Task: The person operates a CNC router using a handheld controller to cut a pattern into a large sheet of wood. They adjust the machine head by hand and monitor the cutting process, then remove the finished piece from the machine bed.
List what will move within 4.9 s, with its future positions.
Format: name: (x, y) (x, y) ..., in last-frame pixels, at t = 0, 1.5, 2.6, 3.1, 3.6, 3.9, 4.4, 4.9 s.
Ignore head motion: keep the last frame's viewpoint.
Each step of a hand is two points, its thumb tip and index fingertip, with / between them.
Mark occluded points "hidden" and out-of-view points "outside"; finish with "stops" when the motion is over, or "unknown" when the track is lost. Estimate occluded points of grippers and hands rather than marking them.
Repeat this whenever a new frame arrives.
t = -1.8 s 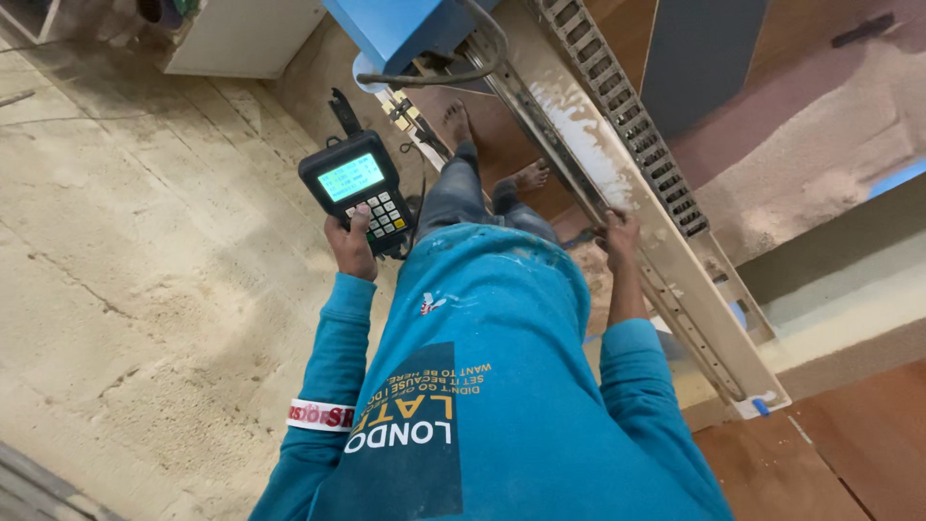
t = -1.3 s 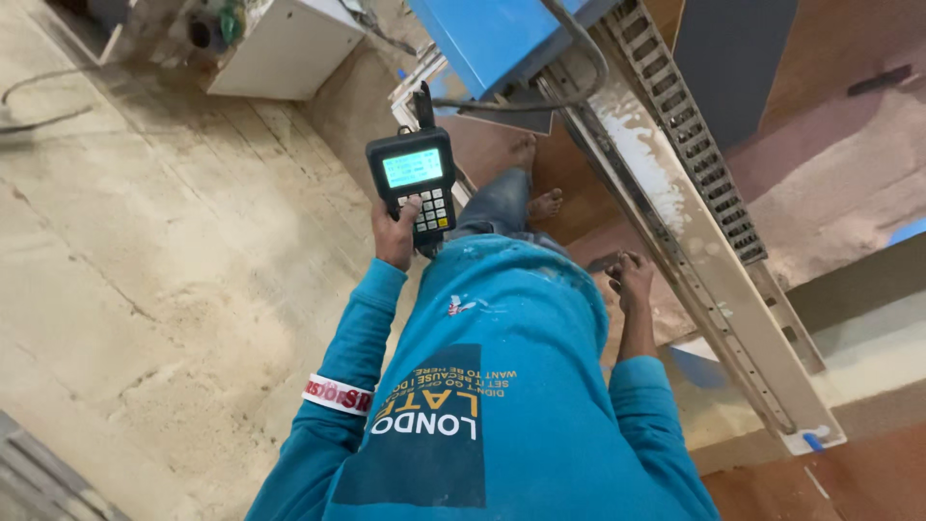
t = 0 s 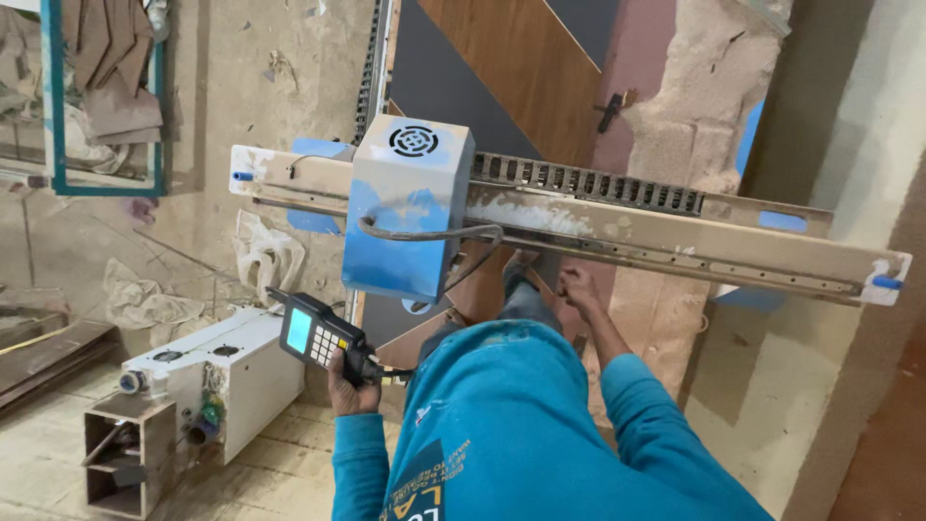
black handheld CNC controller: (321, 337) (303, 175) (344, 125) (348, 121) (359, 107) (354, 116) (380, 117) (379, 115)
blue CNC router head: (405, 210) (552, 86) outside outside outside outside outside outside
left hand: (336, 350)/(349, 334) (329, 199)/(329, 191) (368, 151)/(357, 146) (371, 139)/(361, 139) (375, 106)/(371, 112) (369, 112)/(361, 126) (396, 111)/(387, 121) (396, 108)/(390, 120)
right hand: (554, 264)/(556, 261) (605, 135)/(594, 144) (589, 166)/(585, 170) (636, 61)/(630, 69) outside outside outside outside

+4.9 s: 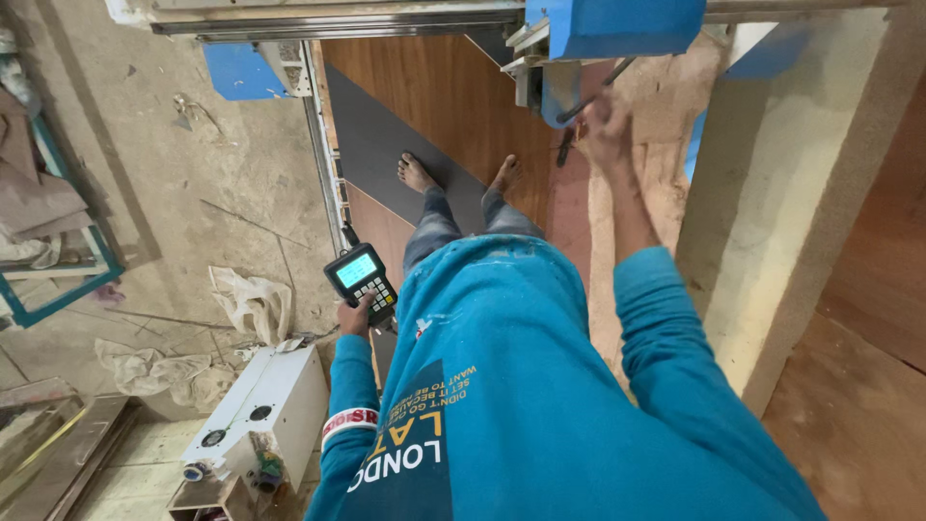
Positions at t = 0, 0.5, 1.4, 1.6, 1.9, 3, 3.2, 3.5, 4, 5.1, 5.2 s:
black handheld CNC controller: (362, 282) (368, 279) (354, 274) (371, 269) (377, 266) (378, 265) (378, 264) (381, 266) (384, 262) (364, 269) (368, 269)
small thin metal tool: hidden hidden (566, 160) (566, 143) (567, 137) (566, 135) (567, 136) (568, 136) (571, 133) hidden hidden
left hand: (378, 277)/(371, 275) (386, 276)/(380, 271) (370, 269)/(365, 267) (387, 265)/(380, 261) (393, 262)/(383, 258) (392, 264)/(386, 265) (392, 262)/(387, 262) (393, 264)/(388, 264) (396, 261)/(390, 263) (363, 268)/(360, 265) (367, 272)/(365, 267)
right hand: (587, 103)/(582, 91) (554, 189)/(557, 184) (559, 156)/(558, 151) (558, 129)/(557, 127) (556, 123)/(556, 120) (558, 129)/(557, 126) (558, 130)/(557, 128) (563, 130)/(561, 126) (565, 127)/(563, 123) (554, 169)/(553, 163) (553, 163)/(551, 158)

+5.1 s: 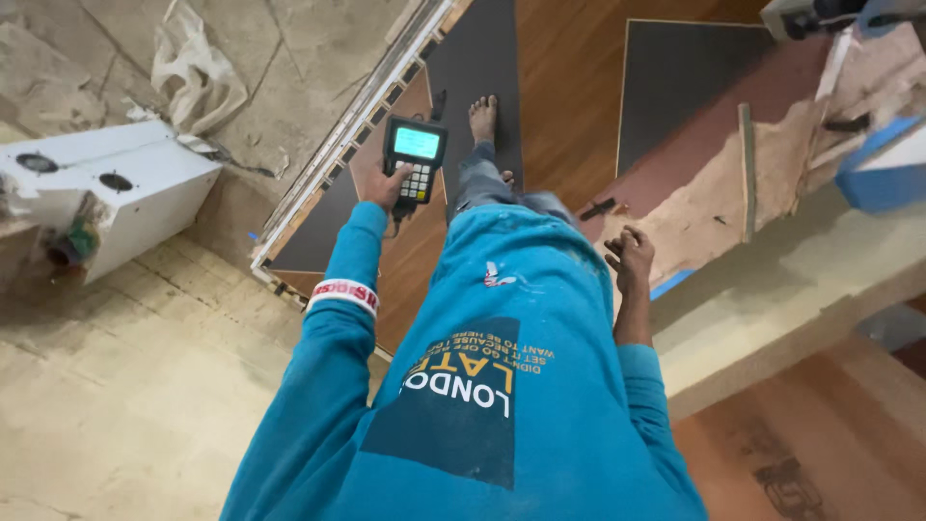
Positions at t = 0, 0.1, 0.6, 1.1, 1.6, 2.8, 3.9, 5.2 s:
black handheld CNC controller: (414, 159) (418, 163) (399, 205) (394, 203) (398, 169) (383, 125) (407, 147) (387, 207)
left hand: (416, 159)/(410, 151) (420, 166)/(414, 158) (401, 207)/(393, 201) (395, 202)/(389, 198) (394, 176)/(389, 173) (383, 108)/(374, 117) (413, 135)/(405, 153) (390, 202)/(388, 205)
right hand: (624, 228)/(623, 222) (628, 222)/(626, 217) (575, 248)/(572, 245) (547, 192)/(550, 176) (434, 104)/(434, 95) (690, 48)/(688, 52) (694, 60)/(690, 57) (728, 23)/(722, 36)

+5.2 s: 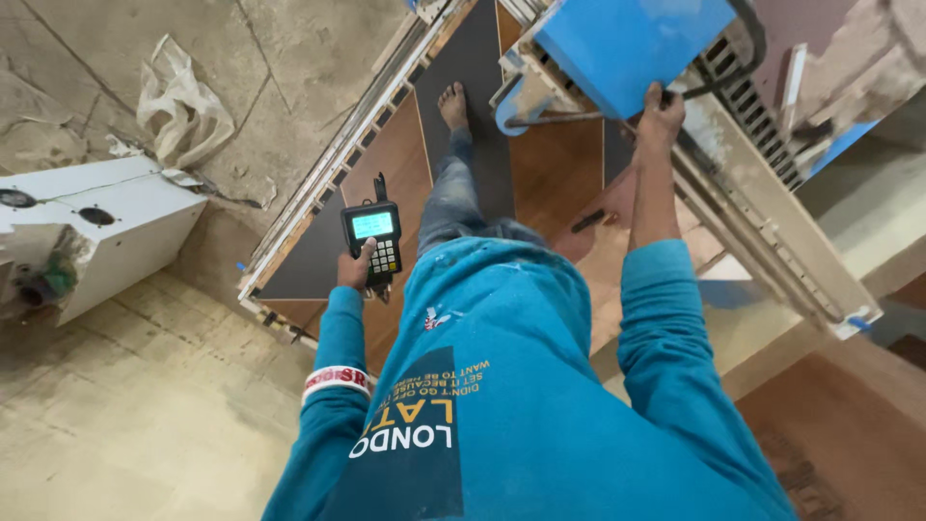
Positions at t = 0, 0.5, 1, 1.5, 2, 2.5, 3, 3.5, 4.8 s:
black handheld CNC controller: (373, 237) (380, 303) (373, 288) (390, 334) (392, 375) (378, 364) (354, 352) (288, 303) (307, 394)
blue CNC router head: (634, 43) (622, 187) (623, 262) (673, 394) (676, 471) (682, 484) (667, 482) (623, 344) outside
left hand: (376, 233)/(374, 236) (384, 296)/(383, 300) (382, 289)/(375, 290) (403, 335)/(390, 325) (407, 379)/(393, 372) (390, 365)/(380, 361) (370, 353)/(354, 350) (296, 299)/(294, 294) (322, 396)/(317, 384)
right hand: (654, 78)/(652, 88) (644, 151)/(644, 148) (646, 236)/(649, 234) (643, 289)/(636, 272) (636, 336)/(631, 316) (633, 370)/(626, 349) (640, 381)/(637, 366) (624, 393)/(642, 402) (532, 463)/(549, 461)

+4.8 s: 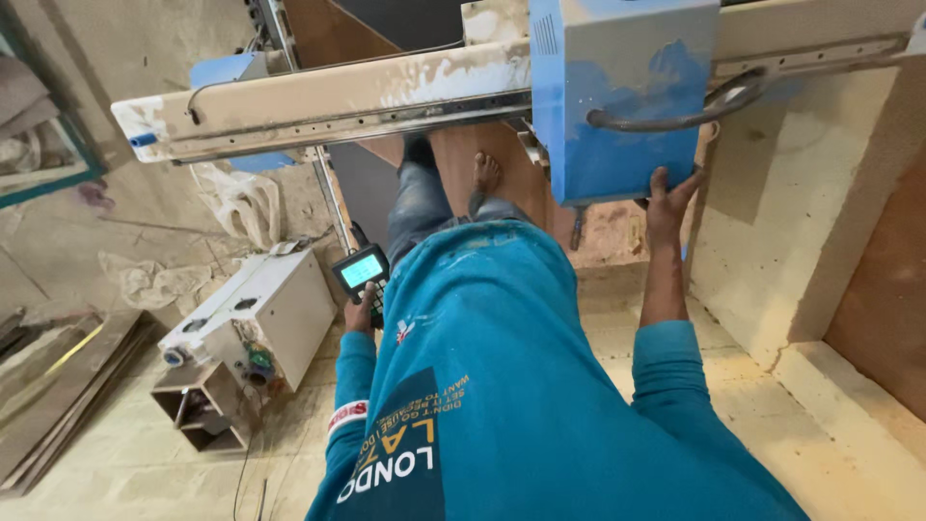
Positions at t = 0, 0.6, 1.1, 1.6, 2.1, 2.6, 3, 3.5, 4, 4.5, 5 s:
black handheld CNC controller: (366, 281) (355, 267) (342, 265) (325, 250) (236, 194) (230, 203) (232, 194) (198, 158) (190, 154) (211, 163) (238, 180)
blue CNC router head: (625, 87) (604, 97) (588, 83) (524, 51) (479, 5) outside outside outside outside outside outside
small thin metal tool: hidden hidden hidden (580, 191) (549, 176) hidden hidden hidden hidden hidden hidden
left hand: (374, 271)/(376, 271) (363, 250)/(364, 254) (353, 254)/(335, 248) (337, 238)/(339, 243) (261, 194)/(270, 197) (246, 190)/(261, 211) (234, 178)/(258, 192) (183, 135)/(212, 155) (164, 126)/(199, 151) (180, 141)/(211, 160) (210, 171)/(235, 180)
right hand: (661, 163)/(693, 150) (645, 166)/(678, 154) (627, 149)/(669, 133) (582, 141)/(619, 131) (553, 125)/(584, 115) (461, 58)/(493, 20) (404, 17)/outside outside outside outside outside

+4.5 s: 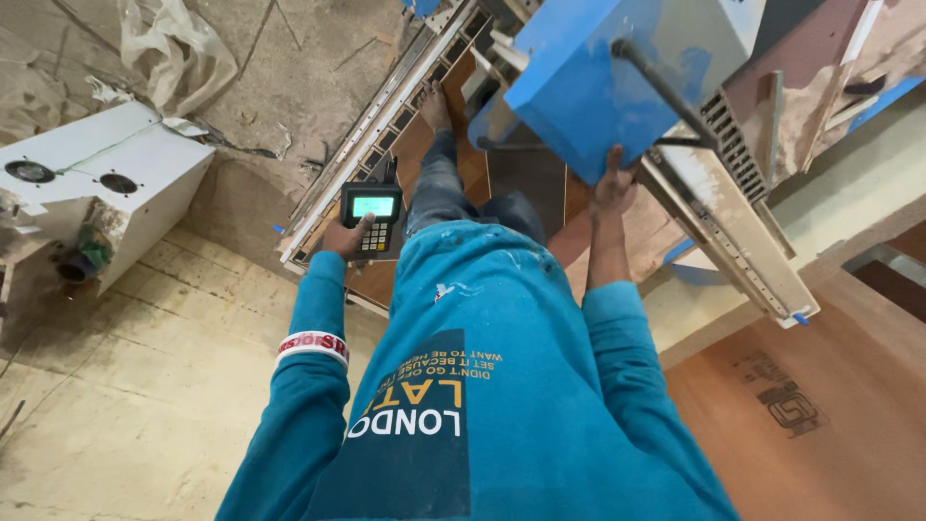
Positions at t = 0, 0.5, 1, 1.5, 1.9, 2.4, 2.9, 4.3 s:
black handheld CNC controller: (370, 219) (367, 230) (412, 302) (425, 394) (364, 422) (381, 338) (281, 420) (500, 343)
large brown and grey patterned wood sheet: (528, 174) (528, 174) (528, 174) (528, 174) (528, 174) (528, 174) (528, 174) (456, 214)
blue CNC router head: (629, 65) (620, 21) outside hidden hidden hidden hidden hidden
small thin metal tool: hidden hidden hidden (538, 269) (467, 256) (412, 246) hidden hidden
left hand: (380, 208)/(368, 210) (373, 235)/(369, 233) (415, 319)/(416, 313) (428, 411)/(423, 402) (353, 455)/(346, 448) (354, 374)/(351, 367) (265, 369)/(263, 361) (406, 277)/(405, 268)
right hand: (618, 138)/(644, 130) (620, 96)/(601, 93) (549, 211)/(551, 203) (522, 250)/(523, 242) (438, 286)/(441, 277) (370, 241)/(384, 215) (357, 250)/(372, 235) (445, 299)/(454, 295)

